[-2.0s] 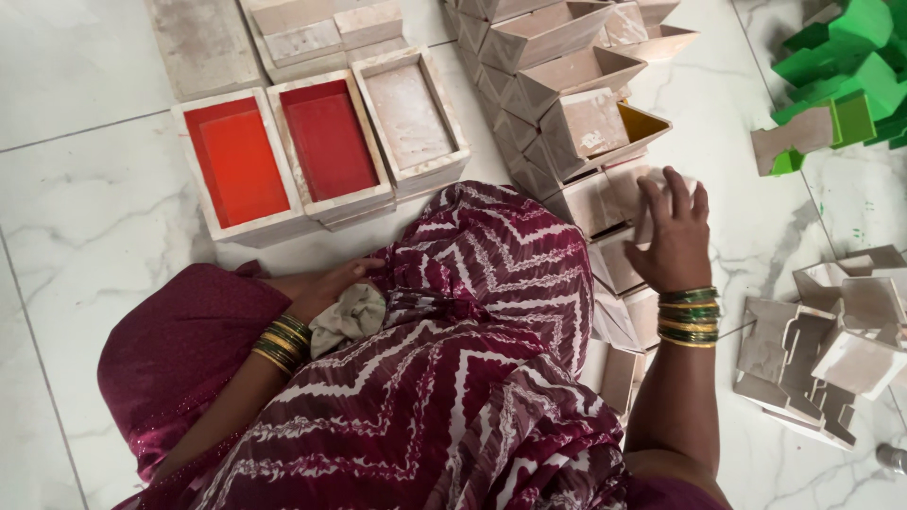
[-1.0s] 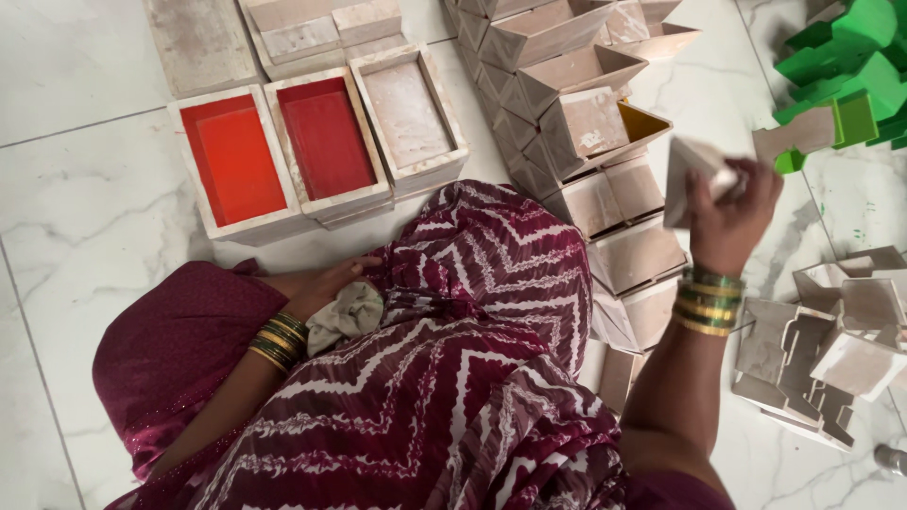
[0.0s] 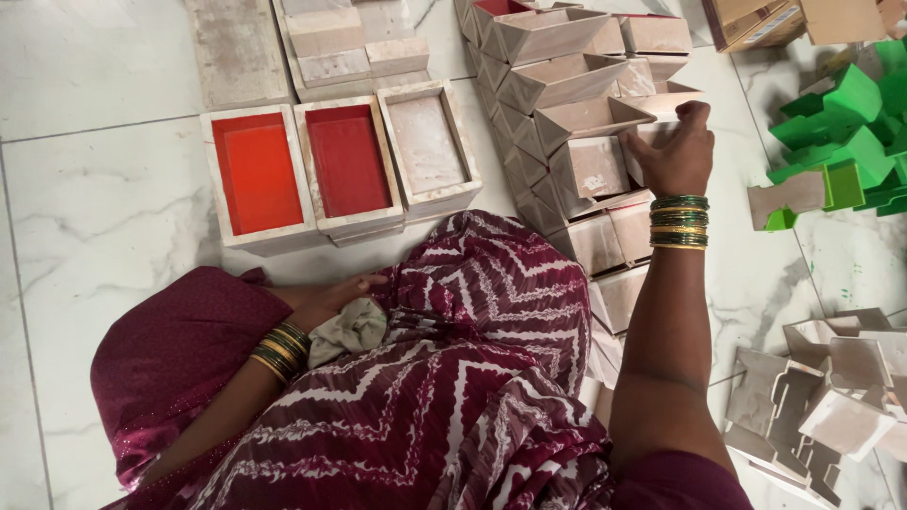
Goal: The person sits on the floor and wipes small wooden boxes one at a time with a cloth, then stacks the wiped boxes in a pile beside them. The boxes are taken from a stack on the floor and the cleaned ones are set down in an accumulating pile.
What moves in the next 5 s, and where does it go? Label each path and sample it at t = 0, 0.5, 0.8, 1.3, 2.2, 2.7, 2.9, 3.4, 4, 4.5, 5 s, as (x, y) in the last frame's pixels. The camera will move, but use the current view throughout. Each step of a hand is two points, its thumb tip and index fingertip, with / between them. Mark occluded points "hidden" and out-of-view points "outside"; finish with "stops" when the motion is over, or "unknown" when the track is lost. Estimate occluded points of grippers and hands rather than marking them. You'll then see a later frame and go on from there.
crumpled beige cloth: (347, 330) (346, 331) (346, 331) (347, 329) (345, 328) (345, 327) (347, 325) (348, 327) (348, 327) (350, 295) (387, 267)
small triangular wooden box: (652, 147) (646, 147) (643, 147) (633, 148) stops
left hand: (366, 282)/(388, 284) (366, 283)/(386, 285) (365, 283)/(387, 285) (364, 281)/(387, 285) (364, 279)/(386, 281) (365, 279)/(386, 279) (366, 279)/(387, 278) (366, 279)/(388, 280) (369, 278)/(389, 278) (360, 242)/(388, 235) (368, 242)/(382, 215)
right hand: (623, 138)/(681, 112) (621, 139)/(668, 105) (619, 137)/(663, 101) (556, 192)/(613, 143) (621, 169)/(660, 127) (612, 165)/(652, 128) (610, 158)/(656, 122) (555, 196)/(585, 152) (623, 165)/(655, 136) (445, 254)/(438, 222) (406, 247)/(396, 232)

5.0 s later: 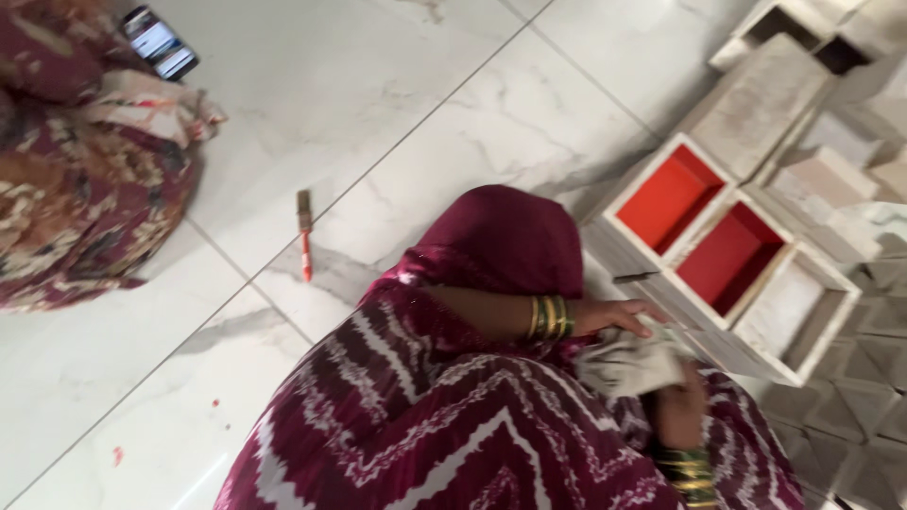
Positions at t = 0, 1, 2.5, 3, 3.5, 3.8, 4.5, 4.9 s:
crumpled beige cloth: (631, 360) outside hidden hidden hidden (614, 398) (667, 355) (641, 358)
long triangular wooden box: hidden outside outside outside outside (642, 388) (643, 333) (632, 357)
left hand: (660, 337)/(682, 329) (590, 291)/(607, 285) (589, 303)/(603, 303) (587, 302)/(601, 302) (608, 348)/(643, 333) (612, 365)/(650, 339) (623, 305)/(647, 320) (625, 323)/(637, 350)
right hand: (660, 366)/(662, 345) outside outside outside outside (613, 427)/(625, 413) (644, 368)/(655, 350) (617, 378)/(622, 355)

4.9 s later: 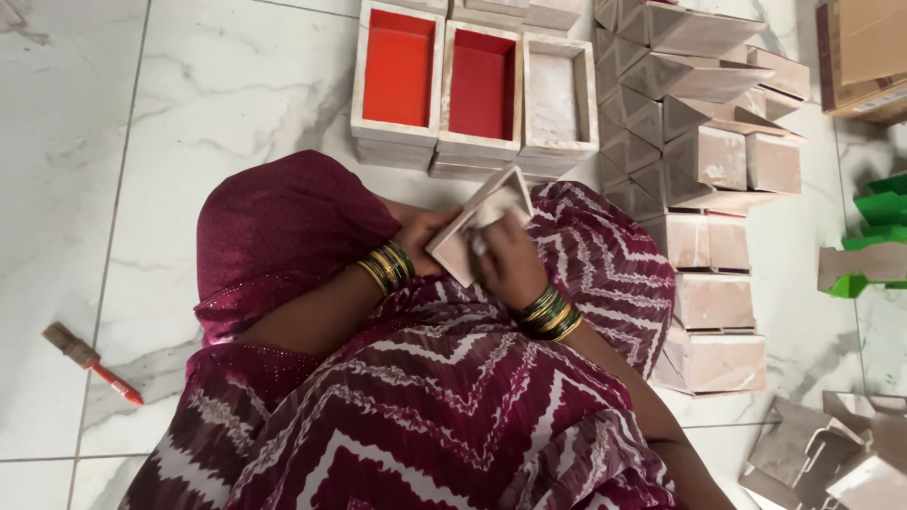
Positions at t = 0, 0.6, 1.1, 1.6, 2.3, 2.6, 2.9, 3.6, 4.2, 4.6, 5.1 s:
crumpled beige cloth: (495, 218) (493, 212) (494, 238) (485, 227) (492, 240) (485, 235) (488, 253) (482, 235) (611, 208) (514, 241) (452, 298)
long triangular wooden box: (479, 224) (475, 222) (467, 209) (472, 217) (480, 237) (477, 235) (466, 209) (456, 194) (463, 226) (463, 233) (474, 219)
left hand: (465, 200)/(491, 214) (454, 195)/(485, 209) (440, 187)/(474, 193) (452, 196)/(482, 203) (466, 215)/(487, 217) (470, 238)/(470, 182) (443, 212)/(457, 172) (420, 191)/(465, 197) (432, 218)/(488, 218) (442, 218)/(482, 218) (454, 215)/(484, 221)
right hand: (490, 249)/(480, 228) (505, 237)/(499, 218) (524, 241)/(516, 223) (484, 259)/(475, 234) (492, 253)/(487, 225) (482, 264)/(476, 244) (499, 264)/(495, 247) (491, 260)/(481, 239) (619, 229)/(644, 208) (533, 241)/(527, 209) (492, 275)/(537, 200)

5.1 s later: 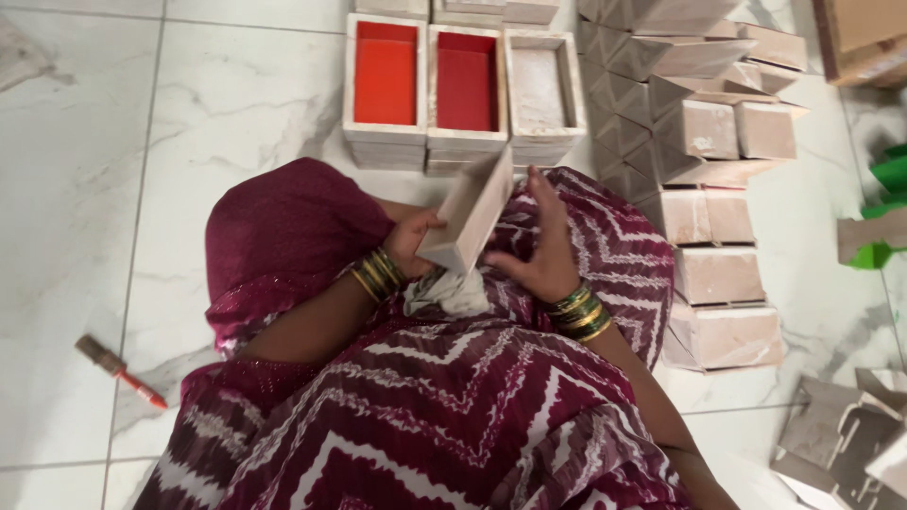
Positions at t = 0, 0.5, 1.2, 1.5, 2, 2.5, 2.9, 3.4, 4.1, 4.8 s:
long triangular wooden box: (469, 213) (471, 228) (744, 231) (735, 224) (731, 222) (728, 221) (726, 219) (718, 216) stops
small triangular wooden box: hidden (686, 422) (686, 422) (686, 422) (686, 422) (686, 422) (686, 422) (686, 422) (645, 429) (459, 283)
left hand: (449, 210)/(481, 215) (446, 236)/(473, 213) (461, 232)/(480, 223) (461, 232)/(480, 223) (461, 232)/(479, 223) (461, 234)/(479, 223) (460, 235)/(478, 224) (459, 235)/(476, 224) (458, 239)/(475, 229) (453, 239)/(493, 234)
right hand: (485, 262)/(523, 184) (464, 290)/(505, 192) (699, 240)/(803, 222) (695, 234)/(792, 216) (682, 243)/(781, 226) (687, 240)/(778, 225) (684, 238)/(772, 224) (705, 249)/(817, 228) (623, 419)/(648, 411) (544, 257)/(550, 212)

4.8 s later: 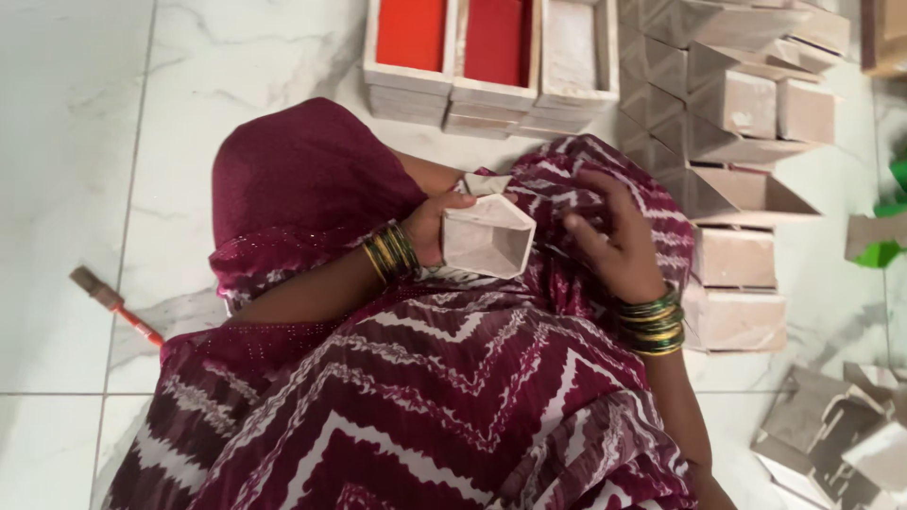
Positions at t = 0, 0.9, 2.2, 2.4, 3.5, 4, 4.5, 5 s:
crumpled beige cloth: (485, 186) (499, 177) (487, 207) (512, 167) (482, 148) stops
small triangular wooden box: (488, 237) (471, 129) (458, 130) (459, 126) (502, 172) (777, 171) (759, 165) (762, 173)
left hand: (475, 197)/(513, 196) (451, 127)/(469, 122) (441, 127)/(448, 134) (423, 121)/(461, 122) (483, 177)/(482, 131) (485, 169)/(503, 166) (484, 172)/(497, 164) (487, 178)/(500, 169)
right hand: (570, 221)/(581, 175) (540, 141)/(550, 138) (513, 189)/(494, 178) (540, 163)/(540, 135) (508, 169)/(505, 159) (757, 188)/(805, 155) (733, 172)/(779, 151) (729, 184)/(782, 162)

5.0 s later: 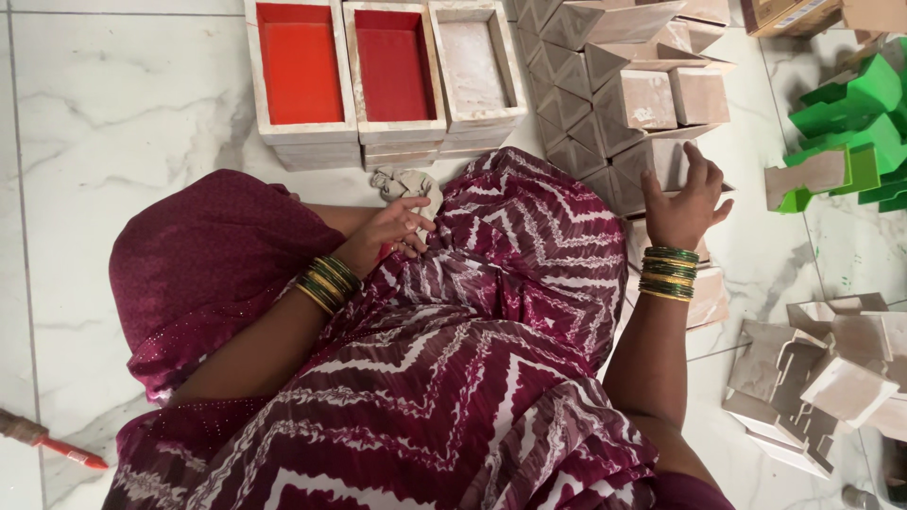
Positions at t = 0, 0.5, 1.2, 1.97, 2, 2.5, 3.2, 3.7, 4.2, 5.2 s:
crumpled beige cloth: (405, 188) (405, 188) (405, 188) (405, 188) (405, 188) (417, 202) (408, 217) (396, 182) (420, 177) (433, 190)
wide triangular wooden box: hidden hidden hidden (433, 238) (429, 235) (354, 142) (368, 155) (406, 181) (403, 194) (408, 183)
left hand: (413, 221)/(427, 204) (409, 231)/(421, 214) (402, 236)/(412, 222) (374, 200)/(424, 202) (371, 197)/(422, 200) (279, 164)/(327, 151) (285, 169)/(334, 148) (354, 181)/(385, 159) (358, 186)/(391, 164) (366, 195)/(392, 167)
right hand: (643, 176)/(685, 148) (604, 272)/(616, 264) (581, 384)/(585, 359) (471, 300)/(454, 283) (462, 281)/(449, 264) (432, 199)/(436, 185) (402, 185)/(397, 167) (399, 213)/(403, 187) (427, 202)/(436, 190) (438, 194)/(439, 172)

